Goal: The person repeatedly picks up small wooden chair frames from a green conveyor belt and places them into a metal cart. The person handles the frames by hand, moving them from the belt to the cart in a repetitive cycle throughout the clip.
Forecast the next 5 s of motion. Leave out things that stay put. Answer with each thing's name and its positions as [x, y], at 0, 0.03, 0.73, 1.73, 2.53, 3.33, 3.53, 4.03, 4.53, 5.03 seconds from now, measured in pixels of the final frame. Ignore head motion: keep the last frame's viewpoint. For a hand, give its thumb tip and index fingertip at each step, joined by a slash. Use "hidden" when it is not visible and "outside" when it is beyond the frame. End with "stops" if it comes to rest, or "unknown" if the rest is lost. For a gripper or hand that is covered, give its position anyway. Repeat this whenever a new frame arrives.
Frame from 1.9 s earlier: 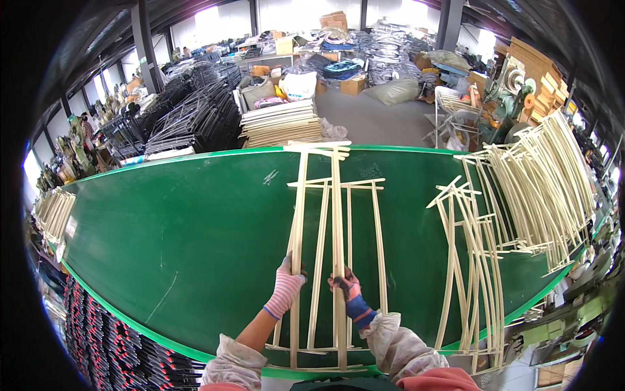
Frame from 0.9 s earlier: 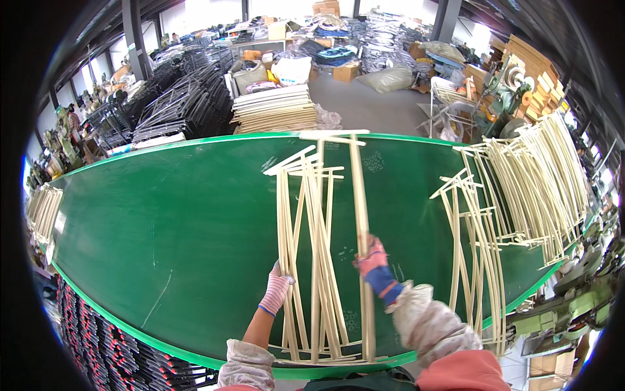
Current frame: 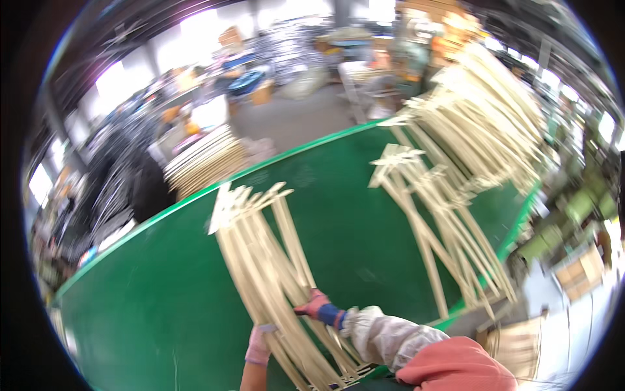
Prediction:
bundle of pale wooden chair frames: [278, 288] [285, 286] [515, 244] [549, 351] [536, 330] [545, 333] [546, 337] [542, 332] stops
left hand: [270, 328]/[272, 317] [272, 328]/[275, 318] [485, 283]/[485, 280] [530, 354]/[539, 345] [522, 330]/[524, 326] [530, 338]/[536, 330] [528, 339]/[534, 335] [529, 332]/[532, 326] [528, 329]/[527, 321] [521, 331]/[521, 319]
right hand: [290, 310]/[307, 295] [293, 310]/[311, 294] [501, 295]/[511, 274] [520, 374]/[521, 370] [518, 344]/[519, 348] [519, 348]/[521, 354] [519, 351]/[522, 355] [528, 338]/[530, 345] [521, 348]/[520, 356] [512, 357]/[513, 361]

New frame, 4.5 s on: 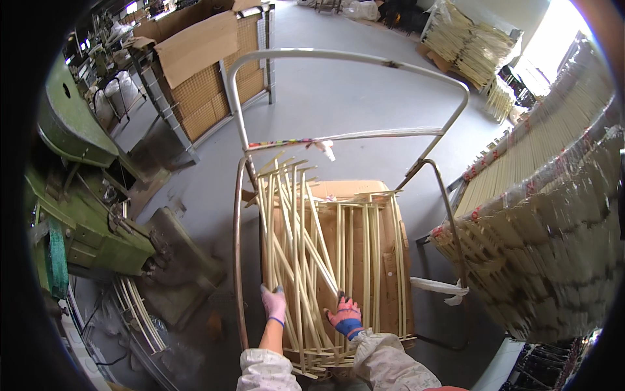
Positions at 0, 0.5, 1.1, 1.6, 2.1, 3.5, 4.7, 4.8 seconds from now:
bundle of pale wooden chair frames: [295, 264] [299, 269] [300, 282] stops
left hand: [281, 288]/[264, 284] [283, 306]/[259, 302] outside unknown
right hand: [325, 312]/[343, 297] [343, 337]/[351, 320] [350, 378]/[344, 364] outside unknown

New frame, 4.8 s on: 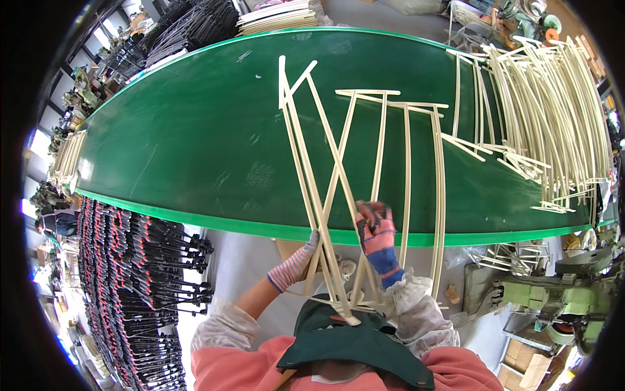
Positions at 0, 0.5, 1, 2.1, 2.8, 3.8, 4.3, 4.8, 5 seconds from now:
bundle of pale wooden chair frames: [334, 200] [330, 213] [293, 234] [373, 187] [374, 188] [419, 193] [443, 244] [466, 366] [428, 388]
left hand: [313, 234]/[331, 248] [299, 239]/[313, 253] [242, 256]/[256, 265] [345, 240]/[341, 248] [368, 261]/[363, 254] [409, 223]/[413, 215] [424, 266]/[424, 256] [431, 382]/[435, 377] [409, 389]/[412, 386]
right hand: [352, 216]/[358, 199] [347, 226]/[350, 224] [342, 190]/[360, 188] [368, 238]/[377, 223] [382, 236]/[401, 211] [421, 202]/[435, 200] [418, 286]/[442, 254] outside/[433, 389] outside

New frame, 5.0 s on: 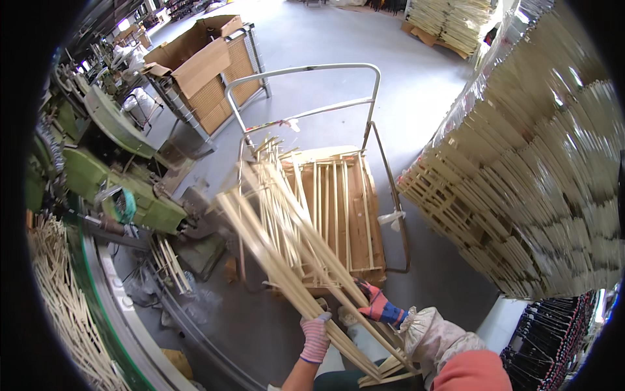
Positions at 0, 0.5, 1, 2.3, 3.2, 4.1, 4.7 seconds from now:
bundle of pale wooden chair frames: [305, 274] [354, 214] [353, 211] [338, 213] stops
left hand: [327, 316]/[323, 309] [348, 223]/[335, 219] [341, 220]/[331, 216] [234, 264]/[236, 268] [250, 271]/[242, 273] unknown
right hand: [354, 310]/[348, 284] [362, 238]/[368, 229] [364, 219]/[374, 216] [364, 218]/[366, 214] [320, 273]/[319, 263] unknown

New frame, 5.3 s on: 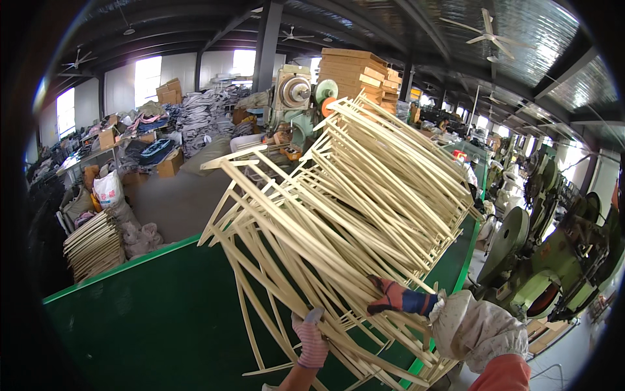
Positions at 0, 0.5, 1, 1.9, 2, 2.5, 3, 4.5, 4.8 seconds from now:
bundle of pale wooden chair frames: [317, 269] [331, 322] outside hidden hidden hidden hidden outside outside
left hand: [320, 310]/[310, 302] [337, 382]/[322, 368] outside unknown
right hand: [365, 308]/[368, 276] [399, 374]/[397, 331] unknown

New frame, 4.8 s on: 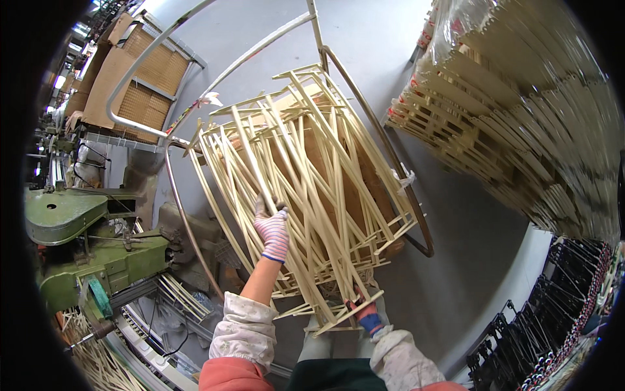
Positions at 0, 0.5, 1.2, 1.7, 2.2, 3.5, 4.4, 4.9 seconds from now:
bundle of pale wooden chair frames: [298, 205] [292, 205] [295, 184] [339, 178] [353, 179] [334, 180] [331, 174] [339, 163]
left hand: [282, 211]/[262, 191] [269, 207]/[252, 189] [278, 197]/[258, 171] [324, 166]/[304, 151] [345, 170]/[325, 153] [268, 212]/[259, 203] [329, 199]/[301, 180] [341, 170]/[317, 158]
right hand: [348, 301]/[358, 286] [383, 296]/[375, 291] [448, 250]/[449, 243] [411, 222]/[410, 220] [408, 225]/[402, 225] [391, 240]/[392, 233] [387, 222]/[386, 209] [388, 191]/[398, 181]

